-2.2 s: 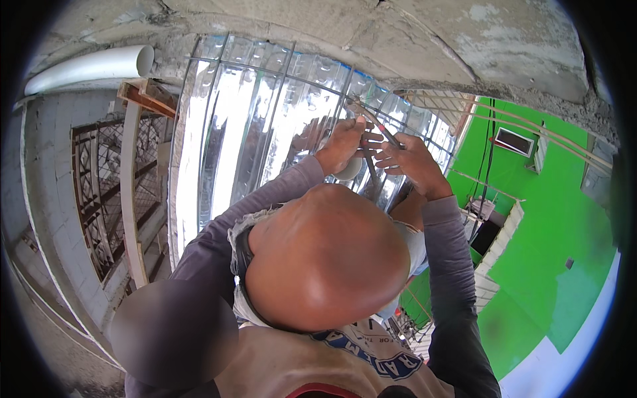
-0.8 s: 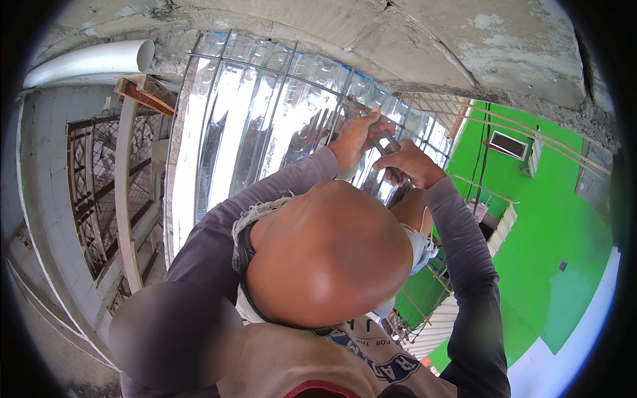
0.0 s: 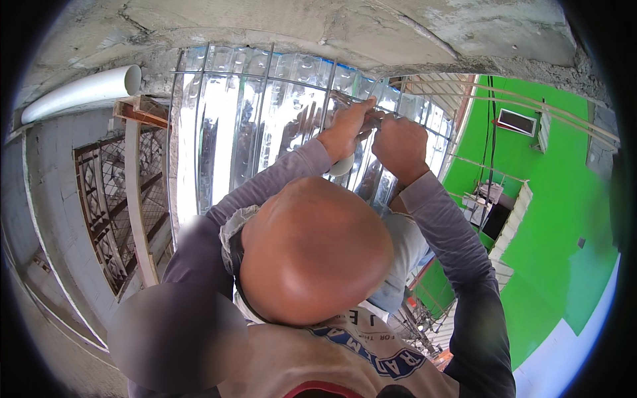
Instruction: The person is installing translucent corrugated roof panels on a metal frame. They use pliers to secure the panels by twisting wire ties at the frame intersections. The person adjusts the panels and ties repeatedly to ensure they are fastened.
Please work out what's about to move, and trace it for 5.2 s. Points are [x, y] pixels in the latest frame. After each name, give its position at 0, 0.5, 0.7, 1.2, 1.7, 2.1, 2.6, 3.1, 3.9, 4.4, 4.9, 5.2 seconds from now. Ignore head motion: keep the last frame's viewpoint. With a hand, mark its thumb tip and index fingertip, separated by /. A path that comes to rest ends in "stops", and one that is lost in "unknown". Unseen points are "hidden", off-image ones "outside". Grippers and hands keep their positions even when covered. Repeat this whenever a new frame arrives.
pliers with red and dark handles: [370, 112] [373, 129] [367, 144] [346, 159] [331, 171] [359, 178] hidden hidden hidden hidden hidden hidden
tied steel rebar grid: [314, 129] [314, 129] [314, 129] [314, 129] [314, 129] [316, 129] [318, 131] [316, 133] [339, 123] [399, 125] [365, 125] [362, 124]
left hand: [372, 103]/[375, 112] [376, 123]/[371, 135] [369, 123]/[363, 129] [343, 125]/[341, 123] [344, 124]/[338, 126] [338, 116]/[336, 121] [336, 128]/[331, 131] [324, 119]/[319, 119] [371, 98]/[366, 98] [450, 118]/[442, 118] [418, 113]/[406, 117] [409, 116]/[398, 120]
right hand: [365, 145]/[375, 147] [369, 147]/[358, 156] [366, 163]/[367, 153] [355, 182]/[360, 150] [348, 196]/[347, 168] [357, 182]/[365, 171] [336, 157]/[343, 141] [332, 148]/[328, 142] [362, 124]/[350, 122] [433, 139]/[418, 136] [393, 128]/[381, 137] [387, 130]/[376, 137]

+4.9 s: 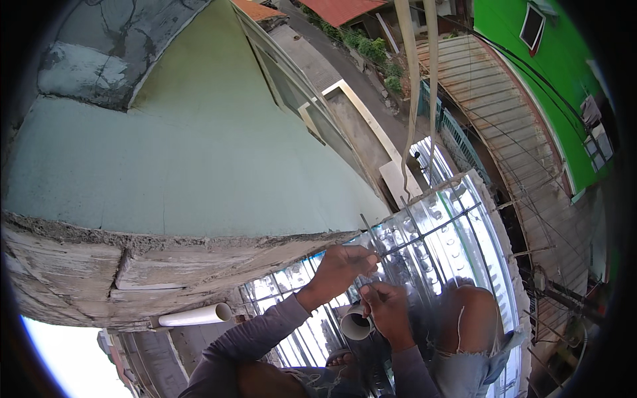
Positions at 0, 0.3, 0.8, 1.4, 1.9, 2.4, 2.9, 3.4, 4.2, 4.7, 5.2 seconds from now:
tied steel rebar grid: [366, 284] [371, 277] [370, 280] [369, 282] [367, 283] [367, 283] [341, 297] [332, 307] [336, 304] [335, 304] [328, 310]
left hand: [373, 257]/[375, 263] [379, 258]/[379, 266] [379, 256]/[377, 264] [381, 262]/[382, 273] [377, 261]/[380, 266] [378, 267]/[381, 271] [340, 293]/[344, 294] [319, 301]/[325, 306] [324, 300]/[330, 302] [323, 300]/[328, 299] [318, 302]/[323, 305]
right hand: [363, 287]/[361, 299] [368, 287]/[365, 298] [364, 293]/[363, 303] [376, 288]/[371, 289] [369, 289]/[368, 290] [372, 287]/[368, 289] [341, 311]/[341, 309] [327, 322]/[326, 321] [332, 321]/[333, 321] [333, 319]/[332, 317] [329, 316]/[328, 312]

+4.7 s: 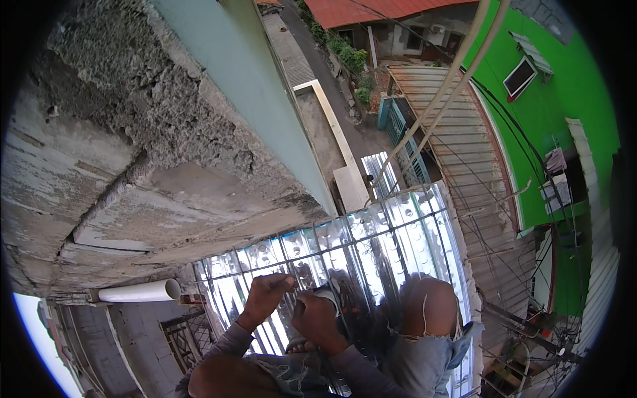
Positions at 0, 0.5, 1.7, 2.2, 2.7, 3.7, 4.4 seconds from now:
tied steel rebar grid: [300, 289] [293, 293] [295, 295] [301, 291] [301, 294] [300, 304] [303, 297]
left hand: [291, 282]/[294, 283] [287, 284]/[291, 287] [259, 285]/[264, 288] [271, 284]/[273, 282] [263, 284]/[267, 283] [241, 311]/[242, 308] [277, 316]/[277, 313]
right hand: [299, 303]/[298, 302] [297, 298]/[295, 295] [290, 302]/[290, 300] [292, 300]/[293, 301] [294, 303]/[295, 304] [299, 310]/[301, 310] [286, 317]/[287, 317]

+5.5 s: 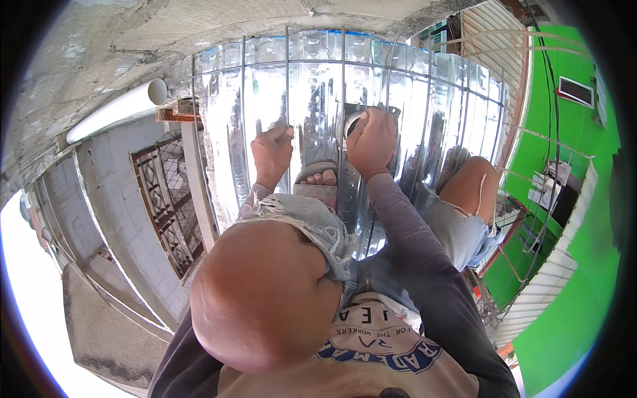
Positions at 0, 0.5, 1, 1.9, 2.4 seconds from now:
left hand: [288, 131]/[287, 130] [296, 124]/[295, 127] [268, 126]/[264, 122] [212, 145]/[212, 147] [207, 148]/[200, 146]

